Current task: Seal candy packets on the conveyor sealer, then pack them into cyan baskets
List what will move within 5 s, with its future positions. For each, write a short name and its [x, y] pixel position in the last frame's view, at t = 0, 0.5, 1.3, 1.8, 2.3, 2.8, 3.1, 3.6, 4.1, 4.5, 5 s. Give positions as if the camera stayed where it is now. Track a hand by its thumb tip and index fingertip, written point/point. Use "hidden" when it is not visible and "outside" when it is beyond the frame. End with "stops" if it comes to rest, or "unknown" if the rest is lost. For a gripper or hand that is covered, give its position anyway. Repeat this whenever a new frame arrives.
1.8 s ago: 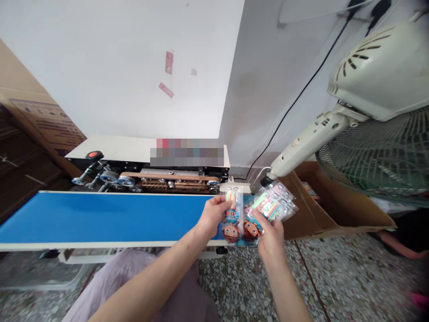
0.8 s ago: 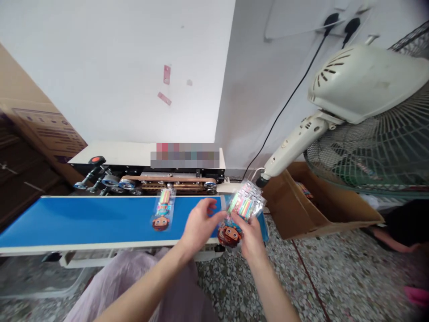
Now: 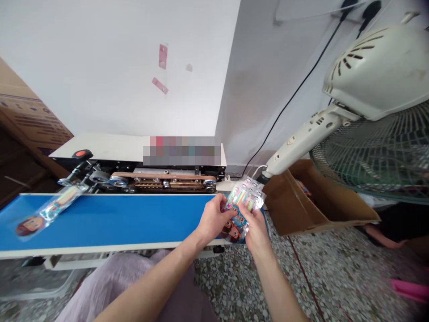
bunch of candy packets: [243, 206] [251, 207] [258, 210] [257, 211] [247, 210] [246, 211] [248, 208] [272, 188] [259, 202] [245, 210] [237, 215]
cartoon candy packet: hidden hidden [221, 202] [221, 210] [182, 209] [113, 212] [113, 212] [113, 212] hidden hidden hidden
cartoon candy packet: hidden hidden hidden hidden hidden [221, 212] [218, 205] [218, 212] [220, 215] [201, 207] [137, 210]
left hand: [235, 213]/[227, 208] [238, 211]/[236, 199] [228, 204]/[223, 200] [229, 207]/[223, 202] [184, 202]/[180, 192] [228, 206]/[221, 209] [226, 205]/[222, 199] [229, 201]/[225, 207] [228, 202]/[219, 206] [201, 199]/[199, 195] [226, 205]/[225, 207]
right hand: [241, 203]/[240, 196] [246, 207]/[250, 196] [250, 207]/[255, 199] [249, 208]/[255, 200] [241, 206]/[246, 199] [239, 205]/[243, 198] [242, 202]/[247, 196] [256, 191]/[265, 183] [253, 195]/[257, 190] [241, 201]/[243, 195] [235, 205]/[236, 200]

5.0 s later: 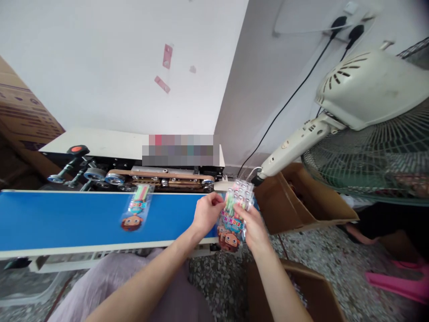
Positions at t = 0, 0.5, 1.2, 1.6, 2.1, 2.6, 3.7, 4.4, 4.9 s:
bunch of candy packets: [235, 214] [236, 210] [241, 208] [255, 208] [252, 208] [252, 205] [235, 209] [245, 204] [234, 204]
cartoon candy packet: hidden hidden hidden [225, 210] [225, 209] [225, 213] [142, 208] [142, 208] hidden
cartoon candy packet: hidden hidden hidden hidden hidden hidden hidden [218, 209] [179, 194]
left hand: [225, 204]/[224, 206] [229, 199]/[223, 202] [230, 196]/[232, 201] [223, 193]/[220, 199] [235, 194]/[230, 196] [230, 208]/[229, 199] [228, 206]/[224, 206] [220, 201]/[216, 200] [193, 202]/[191, 188]
right hand: [234, 205]/[234, 199] [237, 201]/[240, 197] [241, 202]/[244, 198] [251, 203]/[255, 199] [249, 202]/[253, 200] [248, 201]/[253, 198] [236, 201]/[239, 198] [243, 200]/[248, 195] [233, 197]/[236, 193]

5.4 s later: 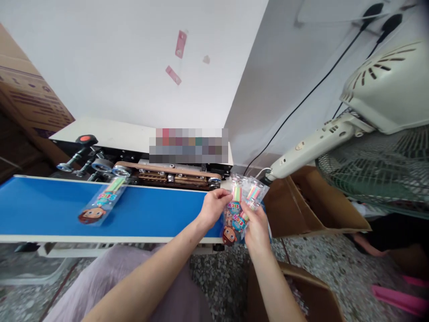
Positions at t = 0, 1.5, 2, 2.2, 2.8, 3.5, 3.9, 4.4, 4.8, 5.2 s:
bunch of candy packets: [244, 206] [259, 207] [243, 206] [234, 206] [248, 208] [242, 209] [229, 219] [238, 223] [240, 217] [267, 211]
cartoon candy packet: hidden [227, 209] [187, 206] [162, 205] [162, 205] hidden hidden hidden hidden hidden
cartoon candy packet: hidden hidden hidden hidden [228, 202] [188, 207] [135, 204] [135, 204] [135, 204] hidden
left hand: [233, 197]/[231, 200] [231, 199]/[225, 198] [187, 195]/[185, 186] [202, 194]/[202, 184] [231, 198]/[224, 198] [183, 200]/[179, 193] [229, 201]/[225, 202] [232, 197]/[227, 199] [236, 192]/[227, 193] [238, 203]/[230, 203]
right hand: [242, 202]/[245, 200] [256, 202]/[261, 200] [241, 201]/[245, 198] [235, 201]/[238, 198] [244, 200]/[249, 200] [238, 200]/[242, 199] [228, 206]/[228, 201] [239, 201]/[239, 198] [244, 198]/[244, 196] [253, 192]/[250, 185]

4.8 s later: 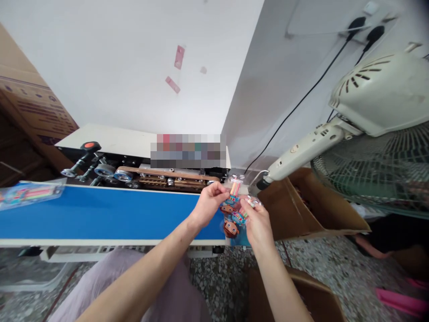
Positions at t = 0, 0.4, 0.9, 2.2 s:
bunch of candy packets: [239, 219] [263, 213] [265, 213] [228, 212]
cartoon candy packet: [231, 196] [232, 206] [231, 211] [117, 204]
left hand: [233, 194]/[225, 196] [236, 205]/[228, 205] [233, 206]/[227, 207] [223, 208]/[223, 209]
right hand: [242, 200]/[242, 198] [250, 194]/[247, 188] [255, 196]/[254, 193] [230, 205]/[232, 198]

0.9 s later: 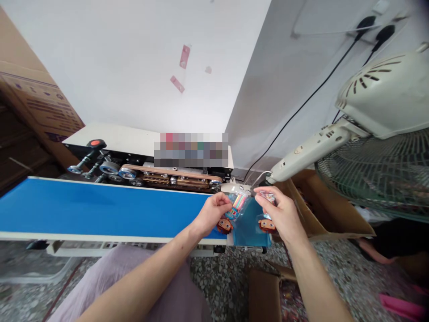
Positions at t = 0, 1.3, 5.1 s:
bunch of candy packets: [267, 213] [230, 212] hidden
cartoon candy packet: [233, 210] [121, 201] hidden
left hand: [235, 206]/[229, 207] [224, 207]/[224, 208] outside
right hand: [257, 196]/[256, 193] [232, 205]/[234, 198] outside/[13, 297]

